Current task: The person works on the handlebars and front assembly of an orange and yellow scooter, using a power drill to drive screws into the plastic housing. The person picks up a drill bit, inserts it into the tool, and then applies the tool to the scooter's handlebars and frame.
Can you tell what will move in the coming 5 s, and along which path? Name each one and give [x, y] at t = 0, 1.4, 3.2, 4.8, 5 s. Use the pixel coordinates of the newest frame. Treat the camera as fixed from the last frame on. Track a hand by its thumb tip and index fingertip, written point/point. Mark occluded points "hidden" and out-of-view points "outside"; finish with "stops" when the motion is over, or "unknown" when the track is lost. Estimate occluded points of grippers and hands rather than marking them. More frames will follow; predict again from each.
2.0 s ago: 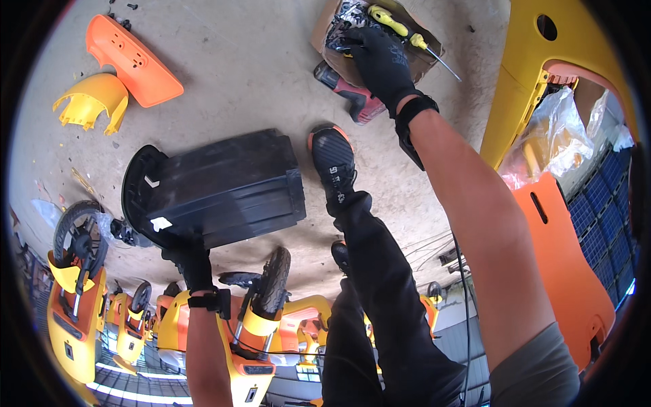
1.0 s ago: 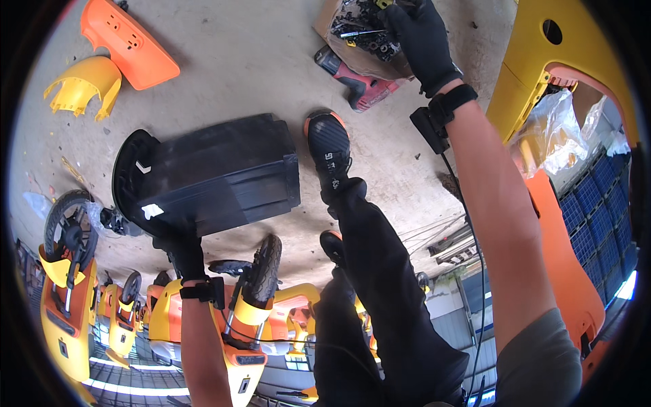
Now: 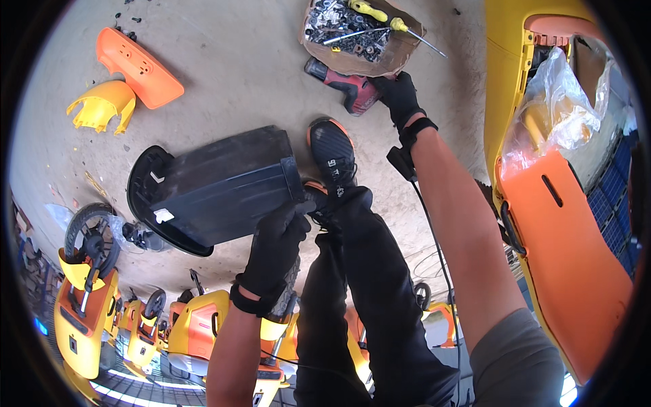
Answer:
red cordless drill: [348, 88] [349, 322] [350, 333] hidden hidden
left hand: [302, 218]/[308, 200] [368, 338]/[363, 295] [329, 337]/[340, 320] unknown
right hand: [369, 76]/[379, 71] [363, 299]/[356, 286] [339, 363]/[337, 318] unknown

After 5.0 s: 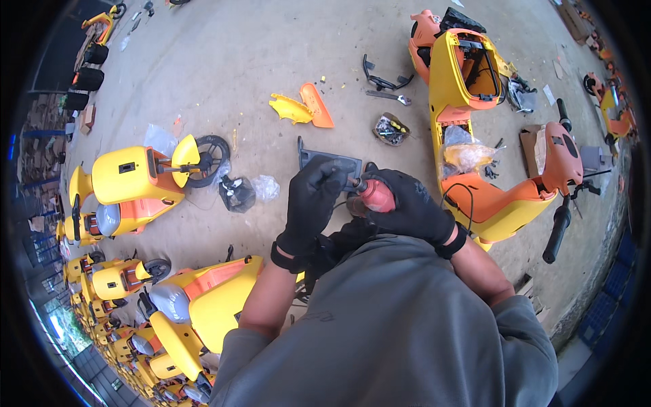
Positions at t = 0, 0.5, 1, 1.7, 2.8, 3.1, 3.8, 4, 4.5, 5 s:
red cordless drill: [375, 195] [409, 176] [467, 124] [491, 109] [510, 90] [545, 122] [500, 213] [496, 210] [484, 155] [479, 171]
metal screwdriver bit: hidden [385, 159] hidden hidden [514, 63] [544, 86] [574, 176] [562, 181] [555, 140] [557, 153]
left hand: [341, 172]/[346, 169] [376, 154]/[380, 150] [460, 95]/[456, 94] [484, 94]/[484, 88] [513, 70]/[515, 77] [541, 95]/[548, 101] [573, 186]/[566, 189] [573, 172]/[565, 177] [565, 138]/[557, 138] [567, 152]/[558, 151]
right hand: [370, 214]/[370, 179] [404, 199]/[400, 161] [466, 138]/[470, 106] [477, 112]/[491, 97] [492, 90]/[513, 87] [513, 167]/[531, 173] [496, 183]/[502, 193] [488, 174]/[499, 189] [476, 106]/[484, 139] [470, 119]/[481, 152]

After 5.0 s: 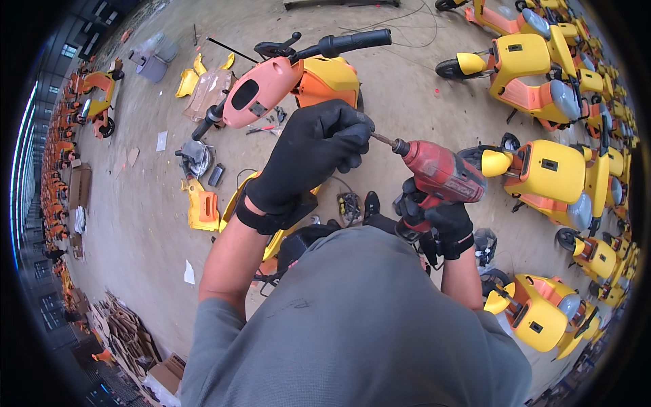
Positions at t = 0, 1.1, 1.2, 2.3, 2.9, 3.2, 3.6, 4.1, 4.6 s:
red cordless drill: [440, 176] [440, 147] [434, 144] [420, 162] [442, 147] [404, 139] [355, 112] [324, 120] [307, 122]
metal screwdriver bit: [381, 138] [387, 148] [379, 146] hidden [397, 99] [379, 86] [347, 60] [308, 59] [297, 54]
left hand: [364, 128]/[364, 134] [370, 148]/[372, 142] [365, 145]/[369, 131] [386, 161]/[384, 149] [330, 77]/[325, 33] [325, 55]/[323, 35] [318, 48]/[322, 32] [317, 58]/[324, 17] [322, 52]/[321, 18]
right hand: [428, 218]/[408, 179] [438, 184]/[422, 167] [434, 182]/[417, 165] [428, 193]/[405, 162] [433, 168]/[417, 146] [396, 157]/[387, 134] [359, 126]/[337, 105] [332, 134]/[306, 116] [319, 143]/[294, 125]

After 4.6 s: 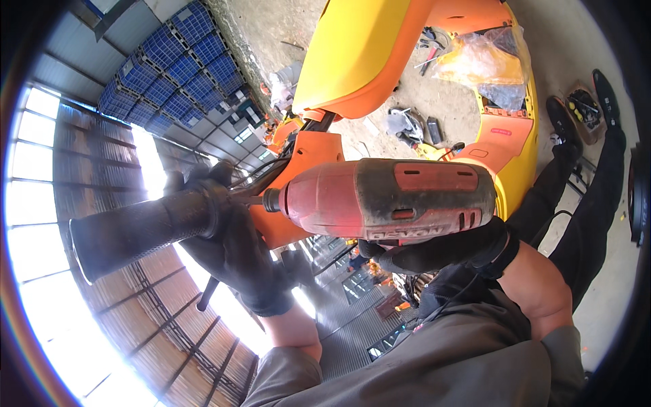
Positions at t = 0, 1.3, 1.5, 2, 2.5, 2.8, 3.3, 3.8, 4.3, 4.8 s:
red cordless drill: [384, 201] [406, 218] [422, 209] [451, 155] [453, 150] [447, 169] [424, 222] [365, 268] [359, 271] [368, 260]
metal screwdriver bit: [246, 200] [274, 163] [283, 145] [332, 112] [301, 129] [286, 126] [281, 154] [240, 201] stops
left hand: [231, 202]/[177, 174] [240, 193]/[182, 165] [234, 192]/[179, 168] [243, 190]/[186, 166] [250, 181]/[194, 164] [246, 180]/[192, 168] [245, 181]/[187, 164] [222, 177]/[180, 163] [223, 176]/[184, 158] [221, 188]/[195, 166]
right hand: [408, 253]/[369, 223] [466, 239]/[418, 198] [450, 218]/[410, 179] [441, 207]/[439, 187] [433, 207]/[432, 161] [440, 227]/[422, 174] [435, 261]/[399, 203] [388, 283]/[354, 227] [379, 274]/[349, 227] [378, 307]/[345, 266]

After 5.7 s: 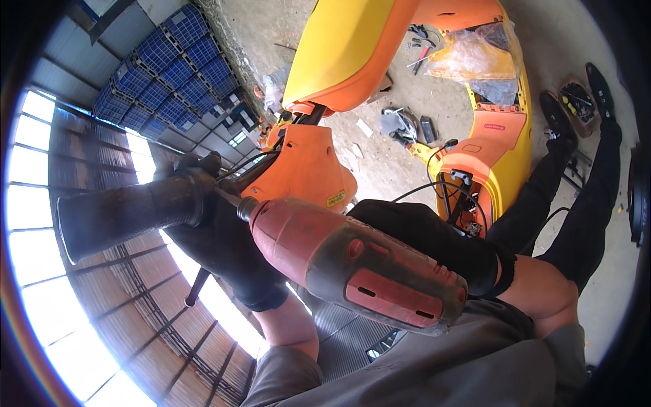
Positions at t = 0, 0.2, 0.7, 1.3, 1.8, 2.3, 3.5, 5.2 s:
red cordless drill: [354, 263] [355, 261] [358, 255] [369, 249] [397, 220] [591, 130] hidden [616, 294]
metal screwdriver bit: [228, 196] [229, 197] [229, 194] [235, 194] [272, 175] hidden hidden hidden
left hand: [196, 181]/[171, 160] [200, 181]/[173, 161] [202, 175]/[173, 162] [221, 179]/[175, 161] [246, 175]/[202, 161] [242, 146]/[174, 143] [230, 132]/[232, 109] [611, 260]/[609, 247]
right hand: [382, 292]/[340, 236] [378, 297]/[338, 236] [388, 291]/[343, 240] [406, 293]/[354, 232] [401, 258]/[375, 231] [582, 179]/[587, 145] [625, 234]/[622, 237] [612, 301]/[615, 283]

